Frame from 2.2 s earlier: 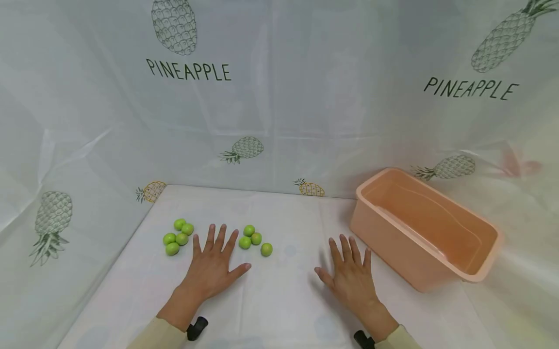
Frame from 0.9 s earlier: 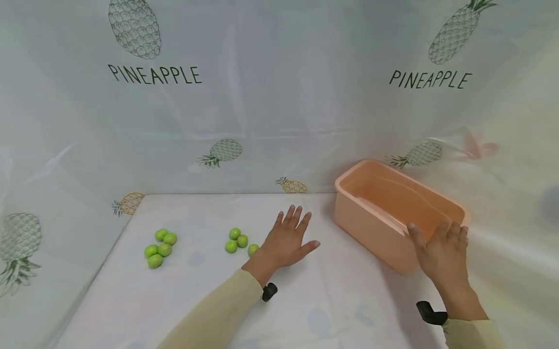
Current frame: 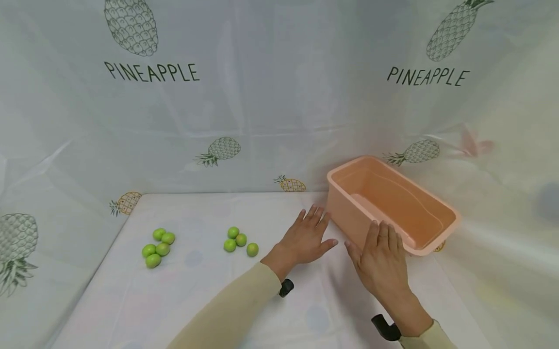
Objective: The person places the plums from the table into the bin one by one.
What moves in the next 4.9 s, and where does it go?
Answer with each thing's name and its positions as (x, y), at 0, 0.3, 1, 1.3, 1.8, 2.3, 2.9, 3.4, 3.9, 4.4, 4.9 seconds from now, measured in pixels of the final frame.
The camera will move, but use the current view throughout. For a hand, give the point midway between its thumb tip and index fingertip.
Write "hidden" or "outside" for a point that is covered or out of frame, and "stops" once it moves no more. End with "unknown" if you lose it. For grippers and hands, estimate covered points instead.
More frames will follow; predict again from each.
peach plastic bin: (390, 207) (391, 208) (391, 210) (384, 212) (378, 217) (371, 218) (346, 220) (323, 225) (314, 230) (311, 232) (303, 231)
left hand: (335, 228) (335, 229) (363, 224) (359, 221) (359, 220) (357, 215) (324, 217) (296, 223) (295, 243) (290, 247) (278, 246)
right hand: (366, 237) (374, 233) (369, 244) (350, 247) (428, 217) (435, 226) (402, 233) (374, 243) (363, 253) (359, 246) (343, 230)

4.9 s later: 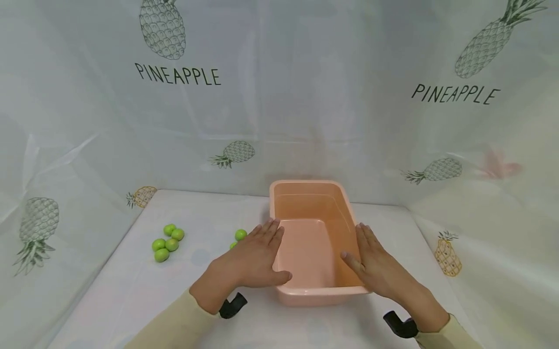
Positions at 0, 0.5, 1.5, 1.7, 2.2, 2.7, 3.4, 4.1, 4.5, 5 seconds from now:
left hand: (287, 254) (277, 245) (277, 238) unknown
right hand: (355, 243) (344, 230) (339, 219) stops

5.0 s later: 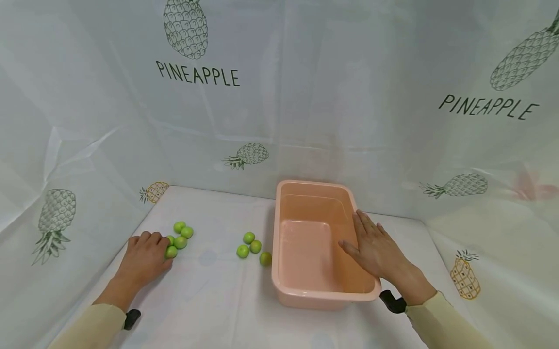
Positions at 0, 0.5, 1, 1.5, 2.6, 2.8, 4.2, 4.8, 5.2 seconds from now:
green plum: (170, 252) (173, 243) (187, 229) (223, 213) (315, 207) (322, 208) (316, 239) stops
left hand: (164, 255) (165, 248) (180, 233) (215, 215) (304, 208) (311, 210) (308, 219) (306, 214) (295, 210)

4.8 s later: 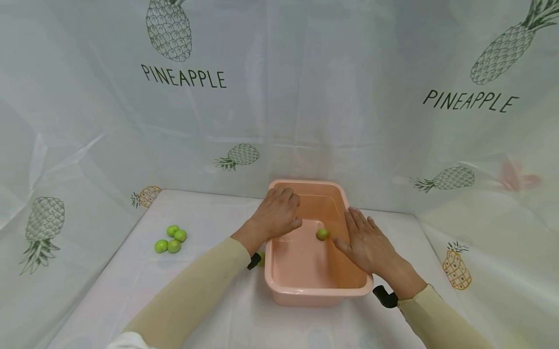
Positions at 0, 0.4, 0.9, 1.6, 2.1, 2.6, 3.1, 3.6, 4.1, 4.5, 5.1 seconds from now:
green plum: (162, 246) (162, 246) (162, 246) (162, 246) (162, 246) (161, 245) (160, 235) (162, 228) (173, 216) (189, 201) (237, 196)
left hand: (298, 213) (286, 209) (245, 213) (158, 240) (153, 248) (154, 247) (151, 239) (154, 231) (165, 218) (182, 201) (233, 197)

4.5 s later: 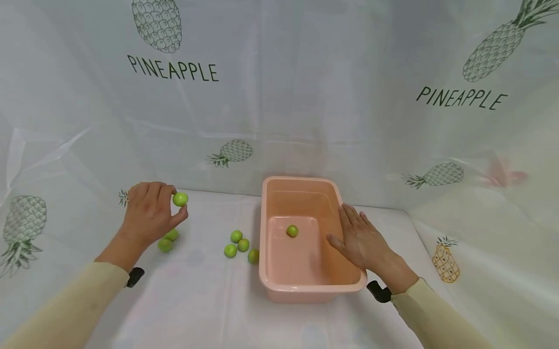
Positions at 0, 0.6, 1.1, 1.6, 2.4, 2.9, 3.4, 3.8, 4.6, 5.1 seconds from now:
green plum: (180, 199) (231, 194) (280, 208) (294, 220) (290, 221) (270, 243) stops
left hand: (173, 199) (226, 195) (276, 210) (290, 224) (288, 227) (287, 228) (287, 227) (287, 221) (196, 211) (160, 238)

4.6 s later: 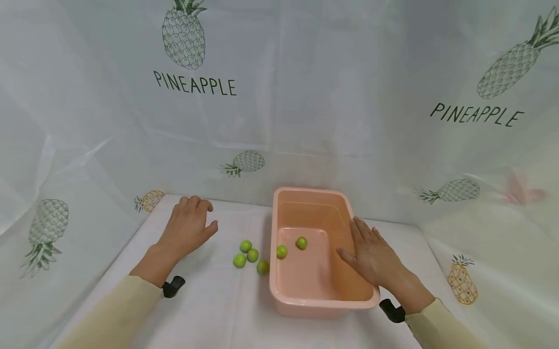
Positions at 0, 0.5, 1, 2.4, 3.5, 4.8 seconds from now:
green plum: (178, 251) (178, 251) (178, 251) (177, 249) (219, 220) (314, 237)
left hand: (210, 218) (173, 244) (166, 253) (168, 255) (212, 225) (309, 240)

